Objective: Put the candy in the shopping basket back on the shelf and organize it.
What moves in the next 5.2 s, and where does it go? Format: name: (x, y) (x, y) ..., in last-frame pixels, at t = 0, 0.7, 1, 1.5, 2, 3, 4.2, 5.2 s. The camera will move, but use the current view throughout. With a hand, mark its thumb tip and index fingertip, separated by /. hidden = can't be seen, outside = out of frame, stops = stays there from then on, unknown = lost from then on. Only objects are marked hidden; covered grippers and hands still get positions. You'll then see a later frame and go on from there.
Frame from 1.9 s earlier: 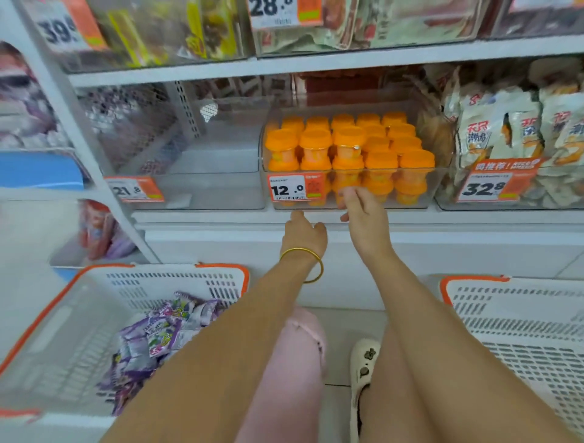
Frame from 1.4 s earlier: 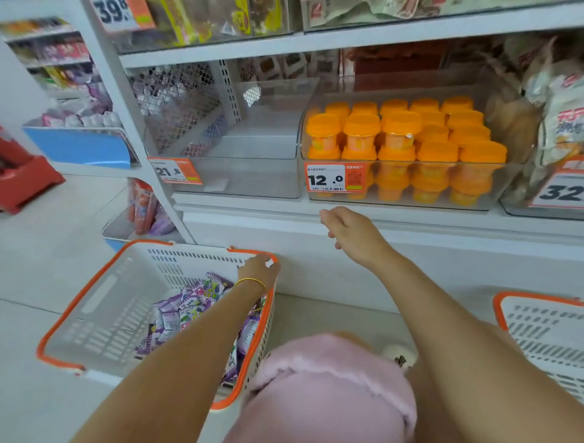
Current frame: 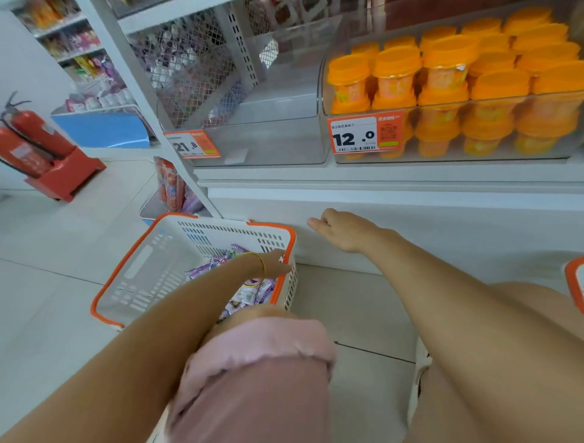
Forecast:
white shopping basket with orange handles: (196, 274) (200, 289) (230, 305) (258, 318) stops
bunch of purple QQ candy packets: hidden hidden hidden hidden (290, 278) (227, 259) (224, 247) (193, 154)
left hand: (289, 267)/(281, 256) (269, 296)/(288, 287) (309, 299)/(326, 283) (248, 291)/(256, 284) (282, 271)/(271, 280) (216, 250)/(227, 252) (221, 238)/(220, 242) (191, 122)/(214, 140)
right hand: (310, 218)/(324, 225) (288, 261)/(300, 240) (324, 258)/(335, 240) (305, 276)/(306, 256) (303, 297)/(308, 278) (256, 235)/(257, 248) (242, 227)/(246, 238) (202, 168)/(219, 153)

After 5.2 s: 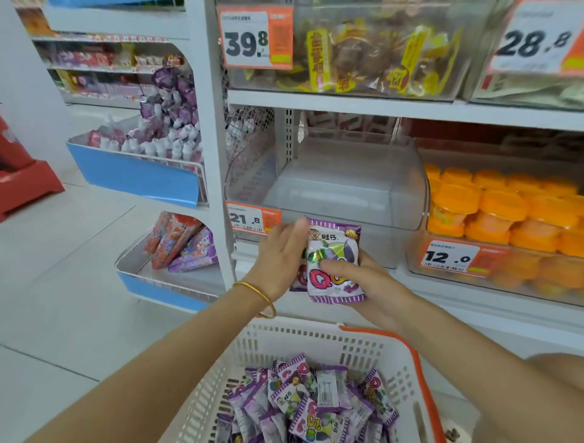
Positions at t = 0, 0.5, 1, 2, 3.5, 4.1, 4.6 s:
clear plastic bin with 21.8 price tag: (328, 196) (319, 192) (312, 224) (327, 224) stops
bunch of purple QQ candy packets: (330, 261) (370, 208) (346, 179) (276, 183) (268, 219) stops
bunch of purple QQ candy packets: hidden hidden hidden hidden (328, 379) (305, 360) (272, 359)
left hand: (308, 215)/(320, 236) (318, 205)/(314, 212) (312, 240)/(311, 245) (245, 209)/(230, 181) (286, 373)/(290, 344) (302, 370)/(291, 363) (268, 353)/(254, 353)
right hand: (311, 268)/(312, 247) (375, 209)/(358, 202) (341, 178)/(324, 181) (262, 188)/(291, 180) (332, 368)/(330, 362) (315, 340)/(310, 348) (300, 361)/(296, 377)

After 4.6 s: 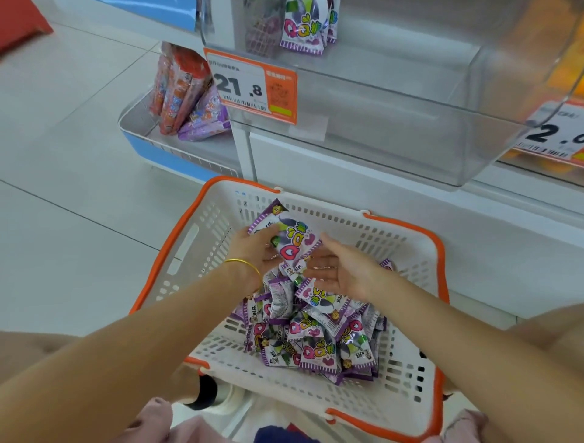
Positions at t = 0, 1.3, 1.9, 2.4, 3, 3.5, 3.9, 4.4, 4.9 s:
bunch of purple QQ candy packets: (285, 236) (291, 266) (250, 254) (254, 255) (273, 250) (259, 248) (261, 243) (273, 220) (316, 242)
left hand: (281, 229)/(266, 228) (269, 235)/(266, 251) (256, 240)/(248, 244) (258, 240)/(249, 246) (268, 220)/(263, 233) (266, 244)/(255, 237) (270, 237)/(255, 231) (292, 218)/(270, 209) (311, 208)/(304, 203)
right hand: (315, 241)/(309, 255) (308, 267)/(311, 253) (314, 246)/(320, 251) (325, 255)/(329, 255) (285, 237)/(280, 233) (309, 257)/(324, 253) (310, 265)/(318, 260) (334, 243)/(335, 232) (316, 204)/(322, 181)

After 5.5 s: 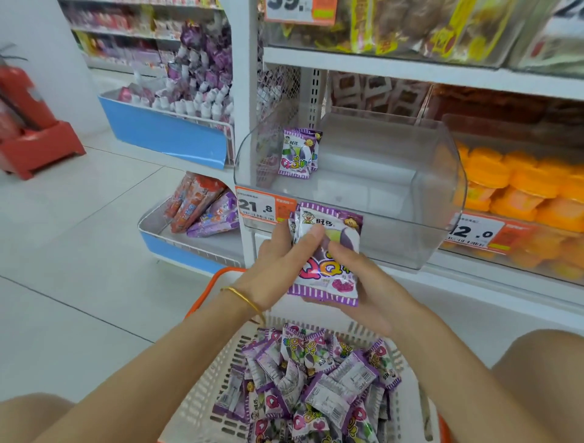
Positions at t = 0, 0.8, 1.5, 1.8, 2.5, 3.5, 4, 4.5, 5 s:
bunch of purple QQ candy packets: (326, 253) (291, 166) stops
bunch of purple QQ candy packets: hidden hidden hidden (330, 385) (323, 386) (325, 331) (330, 327) (330, 328) (327, 323)
left hand: (325, 222)/(317, 232) (277, 179)/(255, 147) (281, 197)/(270, 174) (309, 322)/(305, 307) (303, 375)/(301, 360) (316, 310)/(326, 321) (318, 322)/(317, 314) (309, 299)/(330, 310) (326, 333)/(314, 314)
right hand: (326, 248)/(301, 237) (275, 170)/(302, 148) (310, 150)/(318, 146) (342, 340)/(349, 342) (325, 397)/(341, 357) (334, 329)/(333, 309) (357, 292)/(342, 303) (330, 321)/(338, 311) (335, 309)/(341, 297)

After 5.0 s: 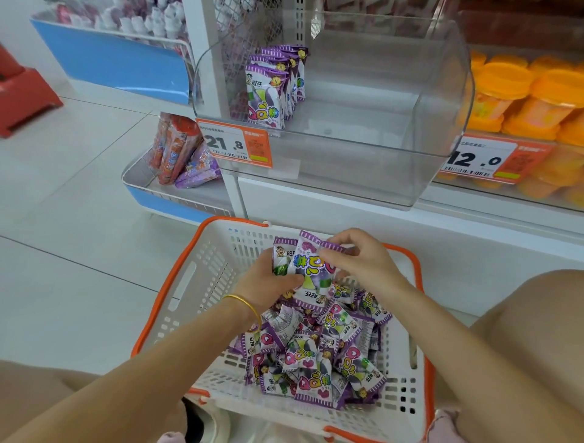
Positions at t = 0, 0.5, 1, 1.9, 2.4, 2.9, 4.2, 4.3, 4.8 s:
bunch of purple QQ candy packets: (307, 268) (298, 259) (281, 263) (285, 277) (298, 284) (271, 282) (289, 249) (287, 239) (270, 93)
left hand: (309, 277)/(298, 259) (266, 232)/(294, 241) (286, 258)/(276, 256) (282, 266)/(268, 259) (306, 271)/(282, 264) (274, 272)/(251, 271) (303, 232)/(266, 222) (306, 226)/(266, 212) (227, 56)/(254, 80)
right hand: (317, 252)/(325, 241) (320, 261)/(326, 252) (347, 277)/(348, 278) (328, 264)/(325, 249) (303, 250)/(306, 253) (302, 350)/(317, 348) (304, 225)/(301, 236) (301, 214)/(300, 219) (250, 101)/(249, 93)

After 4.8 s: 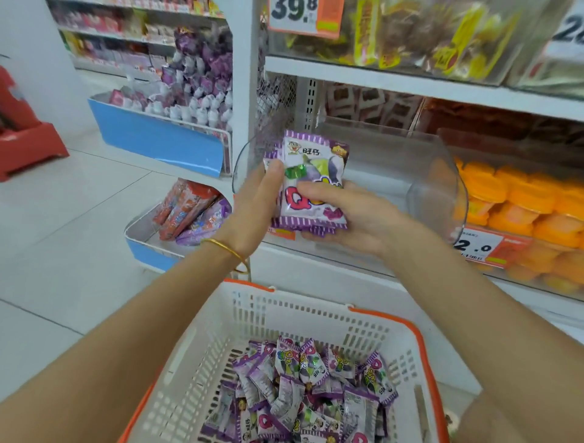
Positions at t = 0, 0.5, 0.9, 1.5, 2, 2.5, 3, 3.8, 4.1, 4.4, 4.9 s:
bunch of purple QQ candy packets: (310, 185) (281, 181) (274, 177) (276, 185) stops
bunch of purple QQ candy packets: hidden hidden hidden hidden hidden (274, 344) (310, 358) (295, 349) (308, 337) (305, 333) (279, 336)
left hand: (278, 155)/(294, 172) (266, 195)/(248, 154) (261, 192)/(246, 152) (249, 201)/(242, 175) (292, 328)/(298, 311) (275, 336)/(281, 326) (313, 345)/(292, 347) (287, 314)/(285, 333) (291, 324)/(303, 331) (302, 340)/(297, 335) (287, 333)/(272, 334)
right hand: (296, 191)/(295, 184) (261, 199)/(286, 191) (256, 179)/(263, 192) (292, 172)/(308, 166) (323, 365)/(333, 356) (333, 365)/(337, 372) (325, 357)/(324, 354) (339, 322)/(344, 315) (306, 338)/(304, 313) (331, 321)/(337, 296) (304, 314)/(300, 316)

